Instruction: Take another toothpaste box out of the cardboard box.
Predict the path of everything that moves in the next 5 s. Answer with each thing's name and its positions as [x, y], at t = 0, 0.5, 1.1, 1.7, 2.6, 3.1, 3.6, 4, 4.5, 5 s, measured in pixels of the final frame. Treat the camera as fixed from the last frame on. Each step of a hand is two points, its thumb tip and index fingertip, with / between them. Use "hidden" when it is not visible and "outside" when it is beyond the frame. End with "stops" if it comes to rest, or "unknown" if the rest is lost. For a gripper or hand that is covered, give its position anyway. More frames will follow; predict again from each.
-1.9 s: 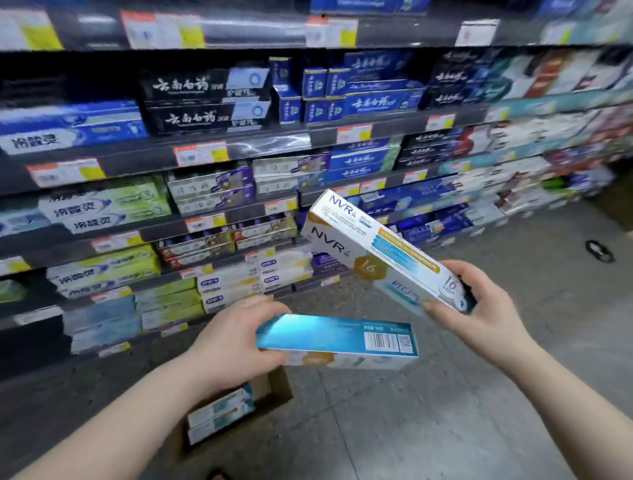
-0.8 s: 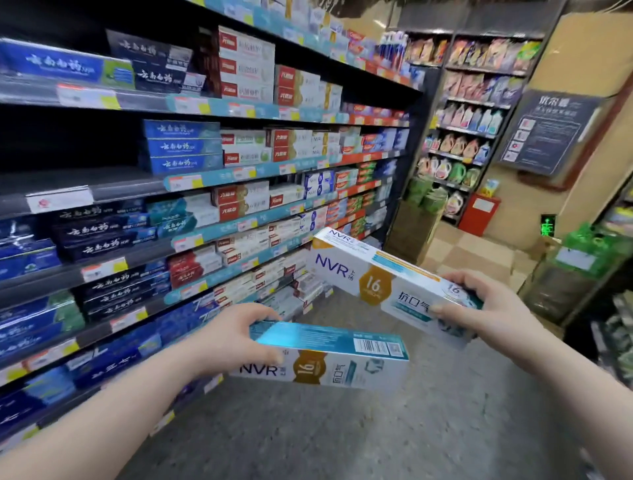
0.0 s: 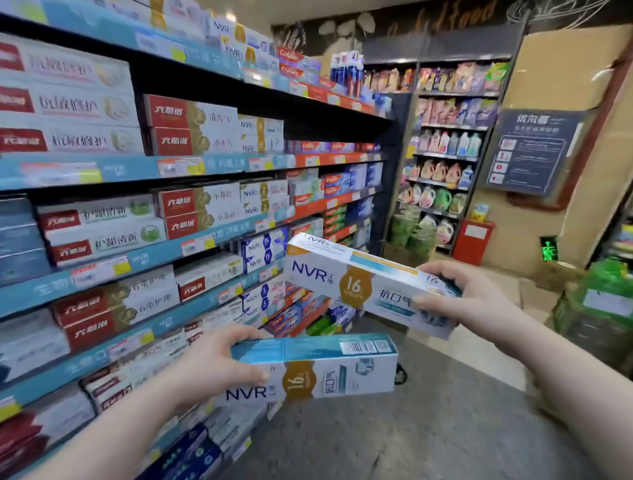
white NVR toothpaste box: [372, 285] [332, 192] [302, 135] [272, 140] [275, 144] [275, 144] [275, 143] [275, 143] [269, 142] [276, 140]
white and teal NVR toothpaste box: [309, 368] [303, 242] [281, 172] [296, 158] [291, 124] [279, 125] [279, 125] [278, 125] [271, 125] [279, 124]
left hand: [273, 373]/[273, 343] [276, 256]/[270, 236] [266, 182]/[259, 174] [288, 168]/[266, 165] [272, 123]/[268, 118] [264, 120]/[250, 111] [256, 134]/[245, 125] [252, 133]/[244, 130] [248, 139]/[238, 132] [266, 134]/[249, 113]
right hand: [411, 302]/[410, 276] [354, 195]/[351, 181] [317, 135]/[317, 128] [282, 136]/[276, 132] [297, 126]/[293, 123] [294, 126]/[291, 132] [286, 139]/[293, 144] [285, 139]/[294, 143] [278, 138]/[287, 143] [284, 132]/[284, 121]

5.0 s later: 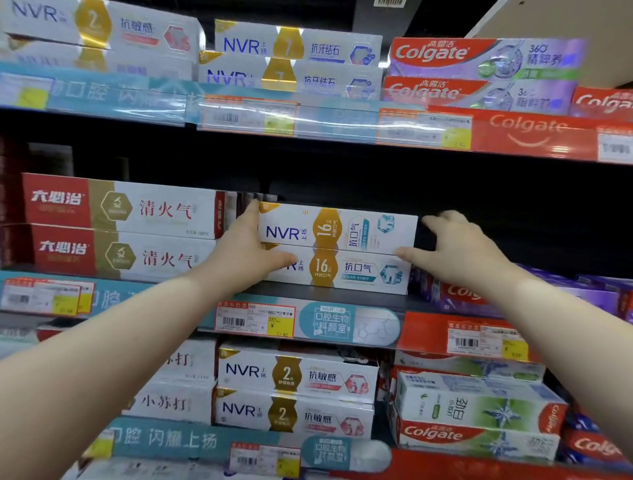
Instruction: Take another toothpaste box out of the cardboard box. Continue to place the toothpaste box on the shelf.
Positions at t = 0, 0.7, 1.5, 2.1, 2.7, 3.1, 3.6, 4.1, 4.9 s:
white NVR toothpaste box: [334, 269] [302, 267] stops
white and teal NVR toothpaste box: [337, 230] [294, 229] stops
left hand: [299, 252]/[276, 202] outside unknown
right hand: [393, 248]/[422, 219] [50, 386]/[70, 325] unknown

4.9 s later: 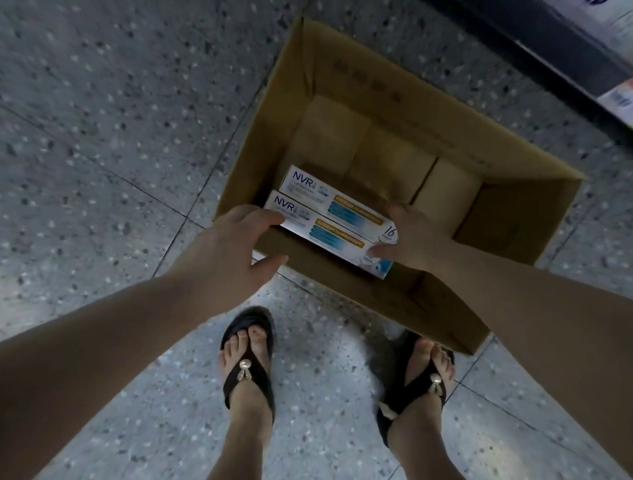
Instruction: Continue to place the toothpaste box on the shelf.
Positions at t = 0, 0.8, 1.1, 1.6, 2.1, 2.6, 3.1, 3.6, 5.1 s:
white NVR toothpaste box: [339, 206] [431, 187] [420, 189] [489, 142] hidden hidden hidden hidden hidden
white NVR toothpaste box: [326, 235] [330, 238] [332, 237] [378, 242] hidden hidden hidden hidden hidden
left hand: [287, 248]/[285, 205] [290, 227]/[304, 184] [290, 225]/[307, 186] [313, 255]/[322, 202] unknown
right hand: [364, 252]/[376, 209] [457, 250]/[461, 213] [445, 248]/[452, 209] [551, 235]/[573, 173] unknown

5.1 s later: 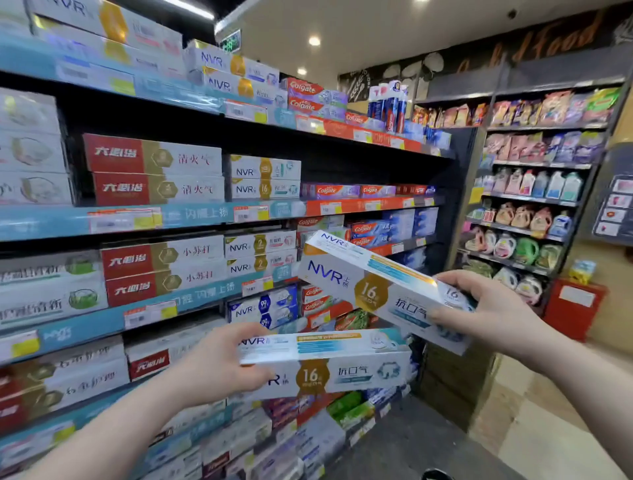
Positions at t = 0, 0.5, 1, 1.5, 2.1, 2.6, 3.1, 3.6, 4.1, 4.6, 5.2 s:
white NVR toothpaste box: [384, 292] [346, 204] [314, 172] [291, 187] [288, 183] [289, 188] stops
white NVR toothpaste box: [318, 362] [318, 255] [311, 221] [303, 220] [304, 192] [300, 164] [293, 168] stops
left hand: [272, 367]/[277, 331] [291, 260]/[289, 241] [282, 233]/[279, 218] [273, 236]/[267, 220] [269, 208]/[270, 190] [276, 167]/[269, 157] [264, 171]/[242, 150] [253, 176]/[252, 180] [252, 177]/[246, 180] [252, 177]/[245, 178] [255, 176]/[230, 161]
right hand: [425, 312]/[424, 285] [367, 216]/[369, 201] [322, 174]/[316, 162] [295, 186]/[285, 177] [298, 181]/[290, 173] [318, 171]/[314, 170] [311, 182]/[306, 185] [302, 184]/[315, 191] [301, 184]/[317, 189] [301, 183]/[313, 191] [307, 171]/[304, 160]

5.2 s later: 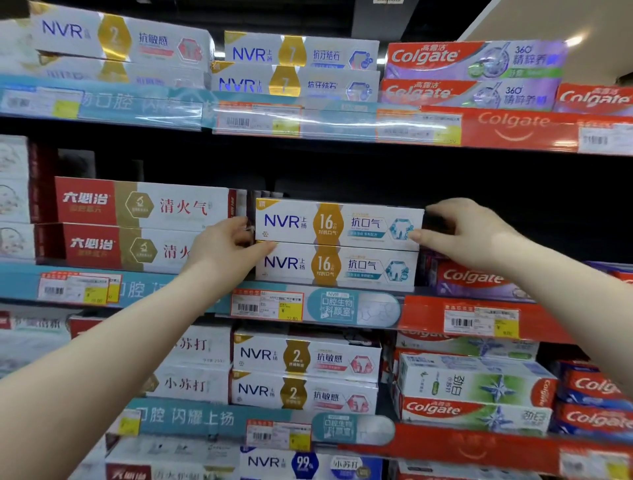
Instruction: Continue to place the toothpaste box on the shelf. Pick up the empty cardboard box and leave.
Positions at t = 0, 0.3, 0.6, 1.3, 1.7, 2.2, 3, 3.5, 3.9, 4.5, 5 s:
left hand: [274, 236]/[247, 209] [242, 248]/[226, 235] [155, 365]/[136, 355] unknown
right hand: [408, 230]/[421, 207] [358, 239]/[362, 196] [252, 341]/[242, 289] outside unknown

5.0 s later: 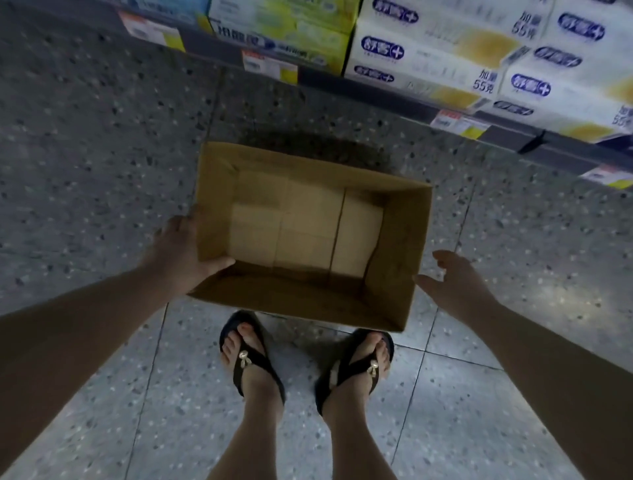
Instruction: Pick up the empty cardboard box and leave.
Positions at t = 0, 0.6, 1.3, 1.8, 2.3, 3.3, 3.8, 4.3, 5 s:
open brown cardboard box: [309, 238] [307, 233] [285, 260] hidden hidden hidden hidden hidden hidden
left hand: [235, 259]/[201, 207] [238, 228]/[188, 187] [108, 266]/[3, 194] unknown
right hand: [412, 273]/[434, 248] [391, 253]/[415, 245] [469, 260]/[513, 233] unknown

